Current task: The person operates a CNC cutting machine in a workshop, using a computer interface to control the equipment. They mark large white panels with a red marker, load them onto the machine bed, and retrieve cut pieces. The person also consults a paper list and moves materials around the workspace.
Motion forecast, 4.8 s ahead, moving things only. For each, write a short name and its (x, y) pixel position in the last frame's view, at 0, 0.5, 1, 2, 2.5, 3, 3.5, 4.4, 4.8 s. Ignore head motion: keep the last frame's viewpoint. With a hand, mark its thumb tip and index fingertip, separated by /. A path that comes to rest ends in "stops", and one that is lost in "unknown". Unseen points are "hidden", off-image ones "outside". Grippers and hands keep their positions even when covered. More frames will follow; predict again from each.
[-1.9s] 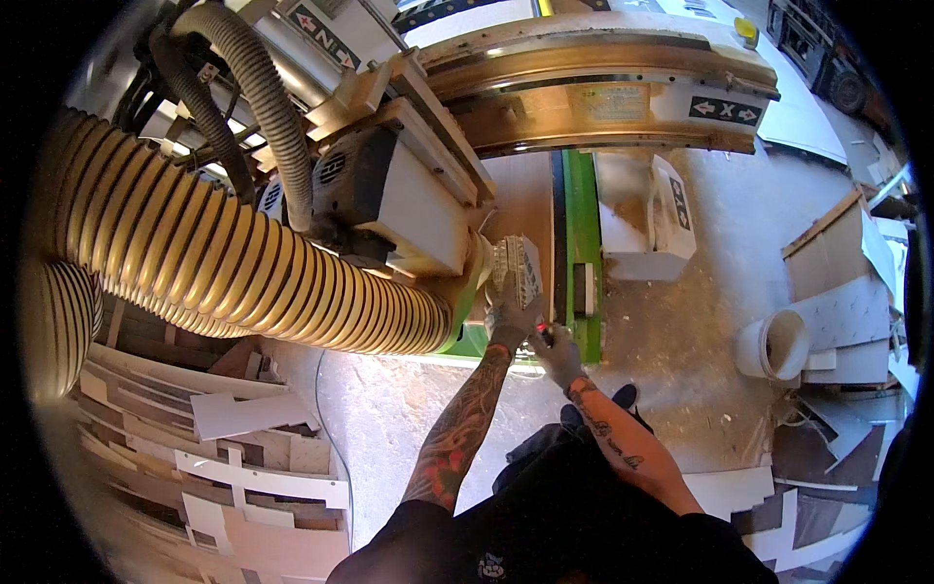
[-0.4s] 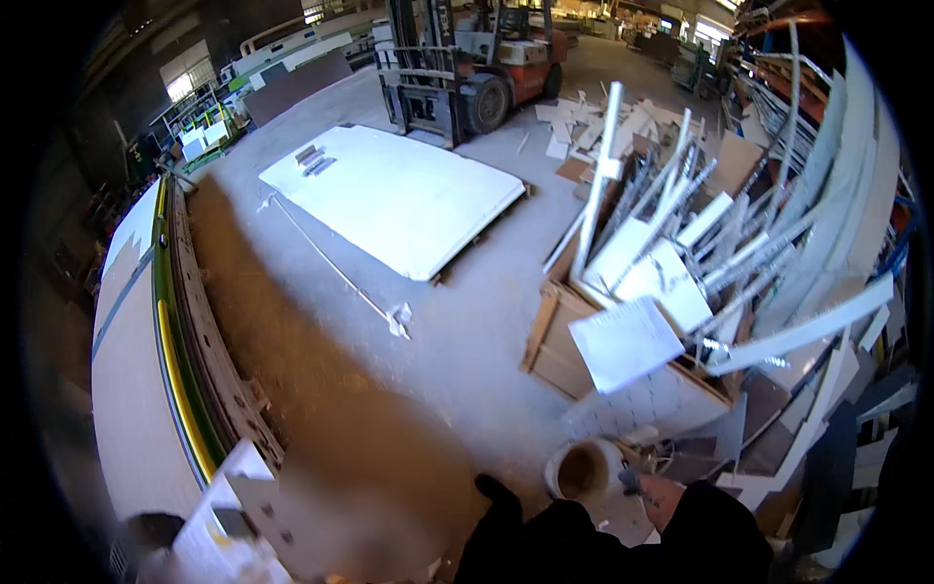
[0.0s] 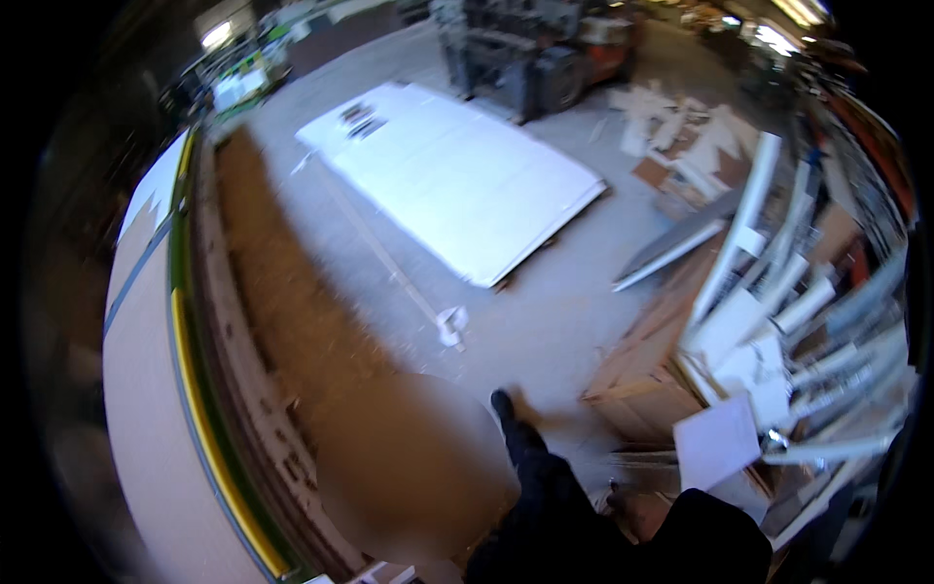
stack of small cut panel pieces: hidden (381, 477) (264, 308) (317, 139) (379, 130) stops
red and black marker: hidden (518, 273) (441, 232) hidden hidden hidden hidden hidden hidden
left hand: (423, 529)/(388, 515) (385, 451)/(357, 463) (271, 293)/(254, 295) (315, 132)/(317, 126) (369, 125)/(372, 119) (344, 141)/(349, 137) (338, 138)/(346, 139) (471, 235)/(481, 242) (527, 342)/(537, 351)
right hand: (626, 482)/(630, 487) (531, 281)/(539, 285) (435, 239)/(440, 242) (353, 170)/(349, 171) (315, 153)/(310, 154) (303, 165)/(298, 166) (266, 215)/(268, 213) (315, 279)/(314, 276) (373, 402)/(371, 399)

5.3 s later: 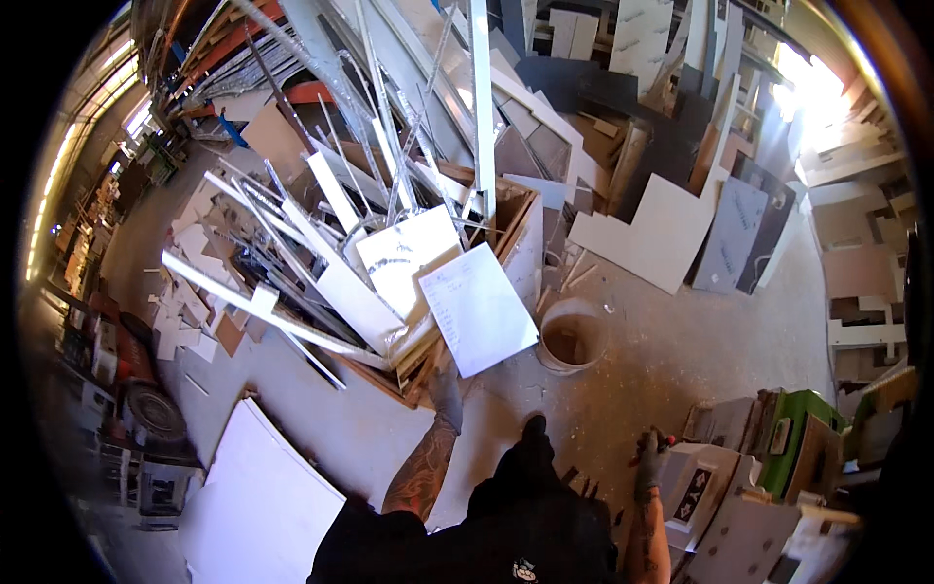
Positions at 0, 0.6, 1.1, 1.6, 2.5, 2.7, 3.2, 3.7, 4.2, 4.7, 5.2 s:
red and black marker: (664, 439) (603, 342) hidden hidden hidden hidden outside outside outside outside outside
handwritten paper list: (477, 310) (530, 293) (572, 319) (481, 362) (386, 570) outside outside outside stops
left hand: (446, 367)/(449, 364) (527, 341)/(536, 335) (533, 365)/(544, 352) (422, 400)/(447, 399) outside outside outside outside outside stops
right hand: (650, 435)/(649, 429) (620, 323)/(601, 332) (552, 381)/(539, 391) (463, 408)/(458, 412) (441, 583)/(437, 582) (413, 576)/(407, 572) outside outside outside outside outside

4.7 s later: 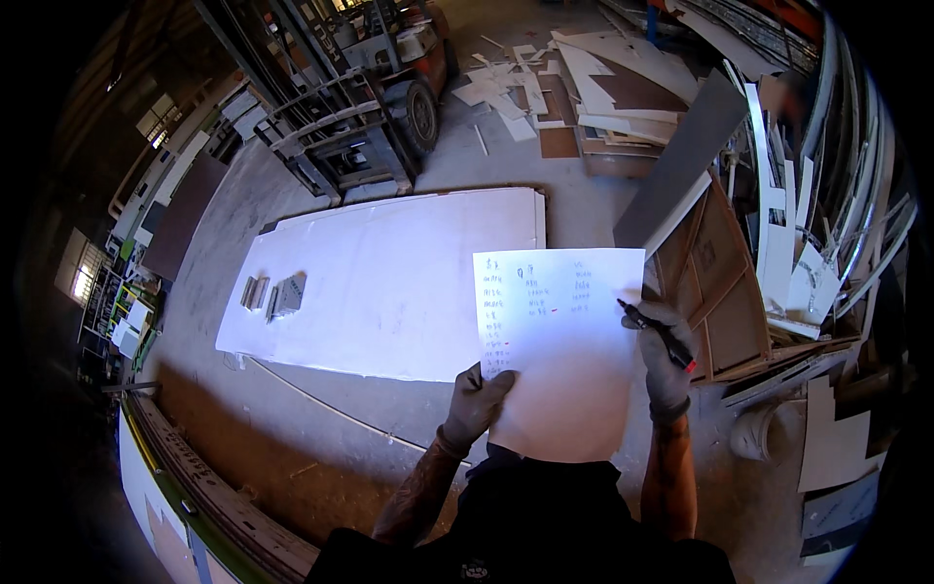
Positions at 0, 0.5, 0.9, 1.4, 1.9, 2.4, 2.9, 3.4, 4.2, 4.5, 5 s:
red and black marker: (658, 336) (631, 343) (654, 343) (672, 322) (588, 335) (534, 357) (533, 392) outside (817, 508) (833, 512) hidden
handwritten paper list: (559, 352) (557, 351) (558, 358) (552, 373) (480, 373) (466, 352) (495, 329) (495, 329) hidden hidden hidden
left hand: (509, 377)/(520, 369) (505, 377)/(510, 374) (511, 380)/(519, 374) (517, 389)/(523, 384) (449, 368)/(451, 372) (446, 343)/(445, 347) (445, 372)/(453, 363) (585, 503)/(609, 492) (805, 487)/(828, 476) (833, 496)/(841, 490) unknown
right hand: (645, 334)/(645, 311) (615, 338)/(609, 321) (642, 340)/(639, 318) (674, 324)/(666, 313) (591, 334)/(589, 330) (533, 354)/(541, 355) (532, 395)/(539, 390) outside (821, 497)/(818, 494) (836, 510)/(833, 506) unknown

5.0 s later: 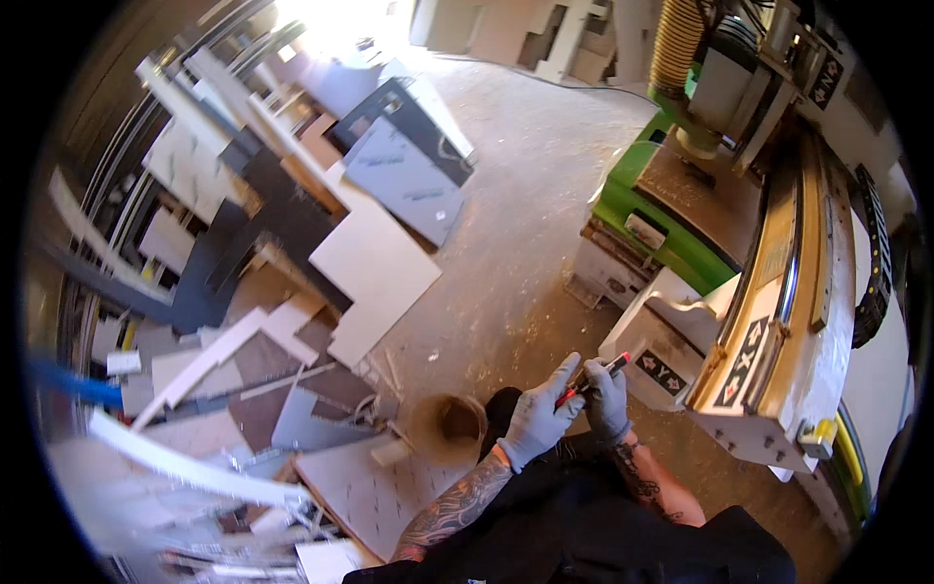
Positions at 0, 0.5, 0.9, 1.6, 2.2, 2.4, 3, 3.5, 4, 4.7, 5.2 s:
red and black marker: (594, 378) (525, 167) (518, 128) (621, 86) (659, 102) (645, 75) (583, 13) (517, 30) (491, 46) (521, 51) (553, 49)
L-shaped grey panel offcut: hidden (692, 97) (692, 97) (692, 97) (698, 92) (683, 80) (616, 29) (538, 41) (519, 55) (538, 57) (567, 58)
air blow gun: hidden hidden hidden hidden (634, 133) (649, 133) (671, 88) (670, 103) (691, 81) (680, 133) (636, 182)
left hand: (580, 400)/(573, 353) (499, 184)/(508, 155) (513, 129)/(518, 127) (624, 85)/(628, 92) (663, 106)/(663, 110) (648, 80)/(644, 82) (584, 16)/(578, 18) (518, 33)/(510, 34) (492, 48)/(483, 49) (520, 52)/(513, 52) (551, 51)/(546, 49)
right hand: (592, 364)/(588, 378) (511, 166)/(509, 174) (628, 156)/(640, 165) (660, 176)/(662, 188) (623, 128)/(630, 134) (639, 129)/(645, 133) (675, 87)/(669, 89) (670, 103)/(663, 105) (693, 78)/(692, 83) (672, 129)/(680, 137) (631, 174)/(632, 185)

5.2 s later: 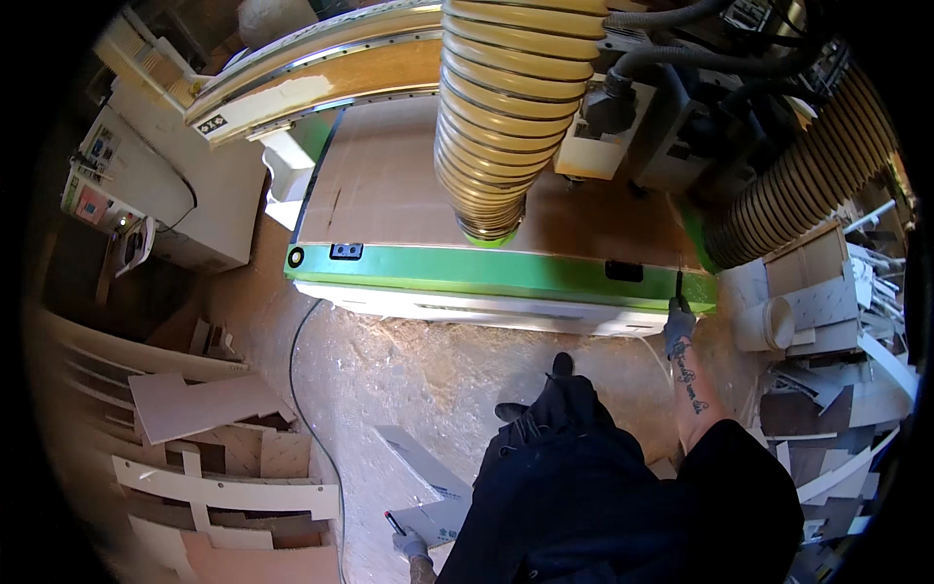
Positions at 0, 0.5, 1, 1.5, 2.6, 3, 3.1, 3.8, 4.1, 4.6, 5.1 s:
red and black marker: (395, 524) (398, 519) (416, 542) (390, 560) (354, 527) (367, 539) (366, 531) (496, 443) (652, 415) (806, 373) (809, 351)
L-shaped grey panel offcut: (433, 496) (436, 493) (458, 521) (451, 538) (389, 507) (403, 509) (406, 514) (532, 447) (675, 462) (814, 447) (843, 399)
air blow gun: (679, 289) (660, 292) (477, 289) (567, 303) (445, 243) (628, 230) (619, 228) hidden hidden hidden hidden
left hand: (406, 526)/(404, 535) (409, 521)/(406, 529) (428, 544)/(424, 553) (402, 562)/(401, 570) (365, 533)/(362, 541) (376, 543)/(376, 552) (374, 538)/(372, 546) (484, 446)/(478, 438) (643, 424)/(634, 416) (803, 389)/(790, 386) (808, 364)/(799, 365)
right hand: (672, 298)/(676, 294) (659, 305)/(657, 300) (488, 308)/(486, 295) (562, 317)/(568, 307) (460, 262)/(460, 259) (612, 236)/(627, 225) (612, 243)/(628, 229) (635, 469)/(643, 461) (660, 498)/(661, 493) (753, 481)/(749, 467) (808, 424)/(806, 421)

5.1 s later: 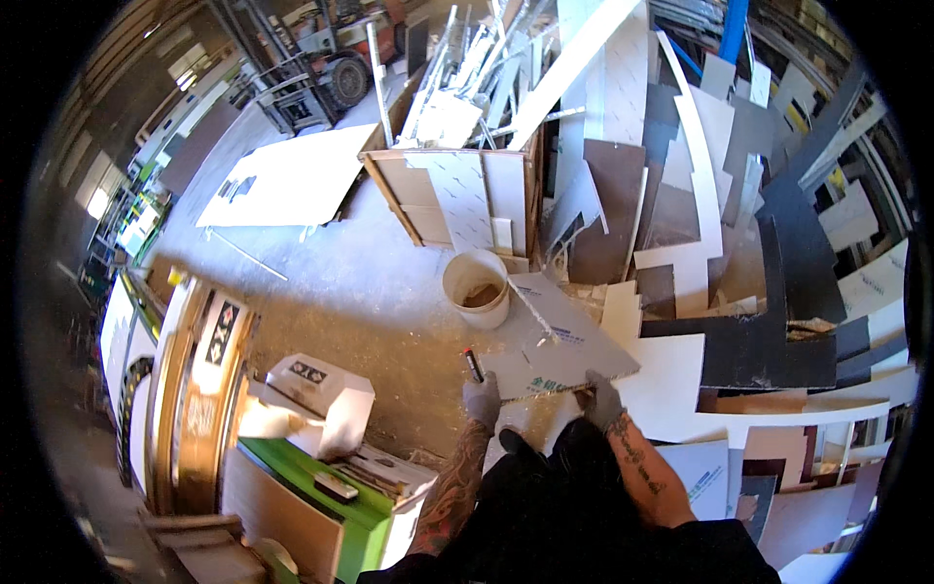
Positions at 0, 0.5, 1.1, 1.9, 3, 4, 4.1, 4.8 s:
red and black marker: (474, 368) (489, 289) (469, 258) (480, 269) (463, 324) (461, 269) (461, 268) (570, 362)
L-shaped grey panel offcut: (562, 347) (552, 265) (554, 230) (548, 255) (572, 197) (570, 212) stops
left hand: (491, 376)/(490, 392) (506, 289)/(509, 298) (486, 260)/(487, 265) (489, 271)/(491, 277) (475, 326)/(474, 330) (461, 276)/(460, 282) (461, 279)/(459, 284) (564, 374)/(562, 374)
right hand: (591, 372)/(585, 371) (557, 236)/(566, 244) (568, 212)/(567, 213) (541, 249)/(547, 253) (578, 179)/(588, 169) (497, 476)/(492, 487) (496, 471)/(491, 483) (505, 544)/(502, 544)

